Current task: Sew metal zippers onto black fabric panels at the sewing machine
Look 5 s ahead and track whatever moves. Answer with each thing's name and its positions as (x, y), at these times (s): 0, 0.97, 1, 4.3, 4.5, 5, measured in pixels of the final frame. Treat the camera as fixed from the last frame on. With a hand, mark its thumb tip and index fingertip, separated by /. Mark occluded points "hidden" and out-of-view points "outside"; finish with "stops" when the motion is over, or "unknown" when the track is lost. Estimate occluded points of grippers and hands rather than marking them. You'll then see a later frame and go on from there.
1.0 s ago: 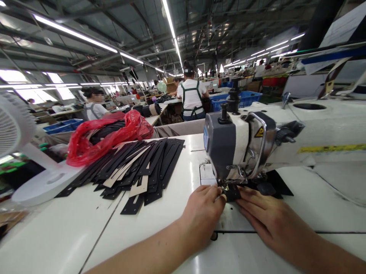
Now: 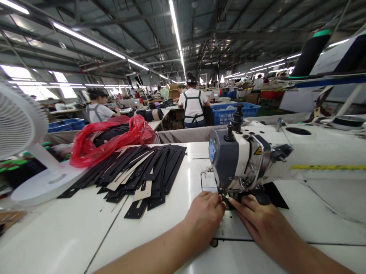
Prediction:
black fabric panel with metal zipper: (260, 193) (259, 194) (259, 193) (282, 248) (275, 231) (280, 227)
left hand: (223, 212)/(224, 210) (224, 208)/(225, 207) (224, 208)/(225, 207) (225, 220)/(228, 212) (219, 205)/(222, 203) (224, 214)/(228, 211)
right hand: (243, 209)/(229, 200) (241, 207)/(235, 197) (241, 207)/(236, 196) (262, 206)/(265, 209) (255, 238)/(246, 234) (237, 223)/(232, 224)

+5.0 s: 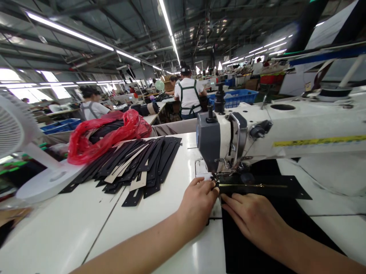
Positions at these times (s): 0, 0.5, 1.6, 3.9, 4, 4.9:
black fabric panel with metal zipper: (268, 204) (270, 206) (268, 198) (270, 232) (261, 224) (274, 197)
left hand: (216, 196)/(220, 193) (217, 195)/(220, 193) (217, 188)/(216, 192) (220, 220)/(229, 217) (216, 213)/(217, 204) (213, 190)/(220, 172)
right hand: (228, 203)/(224, 205) (227, 197)/(220, 185) (227, 191)/(218, 181) unknown

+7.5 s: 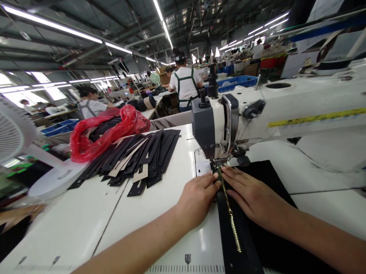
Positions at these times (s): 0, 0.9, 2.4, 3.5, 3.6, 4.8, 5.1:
black fabric panel with metal zipper: (254, 213) (253, 205) (248, 188) (256, 198) (255, 196) (245, 175) (247, 172)
left hand: (217, 188)/(223, 182) (218, 196)/(224, 181) (228, 191)/(222, 196) (227, 216)/(227, 196) (226, 211)/(227, 195) (216, 180)/(215, 178) (220, 186)/(229, 179)
right hand: (231, 188)/(220, 174) (232, 198)/(221, 183) (238, 202)/(237, 201) (234, 204)/(226, 182) (234, 201)/(226, 180) (227, 166)/(224, 169) (228, 163)/(227, 170)

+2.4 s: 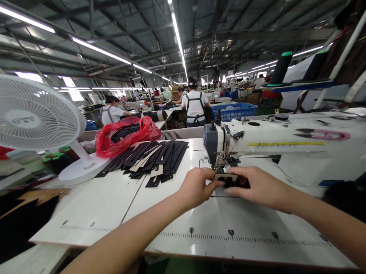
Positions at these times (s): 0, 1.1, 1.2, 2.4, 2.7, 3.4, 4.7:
black fabric panel with metal zipper: (234, 180) (242, 195) (241, 194) (236, 180) (238, 178) (239, 184) (241, 177)
left hand: (222, 183)/(219, 186) (221, 206)/(222, 193) (221, 203)/(222, 193) (215, 183)/(214, 182) (217, 187)/(224, 182) (215, 186)/(223, 184) (217, 186)/(219, 187)
right hand: (227, 186)/(227, 187) (226, 199)/(222, 184) (226, 197)/(222, 183) (224, 173)/(221, 175) (225, 171)/(224, 177) (221, 171)/(226, 174) (231, 189)/(219, 184)

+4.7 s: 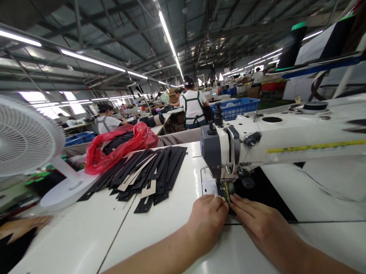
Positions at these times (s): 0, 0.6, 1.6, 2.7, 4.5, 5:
black fabric panel with metal zipper: (257, 193) (254, 189) (252, 184) (249, 183) (268, 214) (275, 220)
left hand: (226, 208)/(229, 208) (219, 204)/(225, 203) (221, 197)/(223, 199) (222, 198)/(222, 197) (227, 257)/(245, 255) (285, 264)/(291, 243)
right hand: (246, 213)/(228, 204) (242, 206)/(230, 195) (240, 193)/(229, 192) (238, 190)/(229, 194) unknown

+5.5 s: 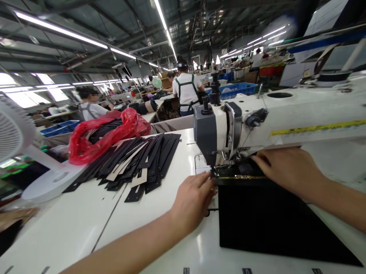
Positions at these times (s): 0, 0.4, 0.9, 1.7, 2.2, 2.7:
black fabric panel with metal zipper: (266, 207) (261, 198) (264, 197) (259, 189) (261, 188) (279, 216)
left hand: (215, 191)/(218, 185) (212, 189)/(217, 185) (216, 187)/(219, 186) (214, 180)/(215, 181) (215, 181)/(216, 184) (206, 210)/(210, 205)
right hand: (253, 157)/(261, 164) (229, 184)/(219, 177) (229, 185)/(219, 178) (229, 179)/(219, 177) (229, 180)/(219, 178) (243, 217)/(244, 189)

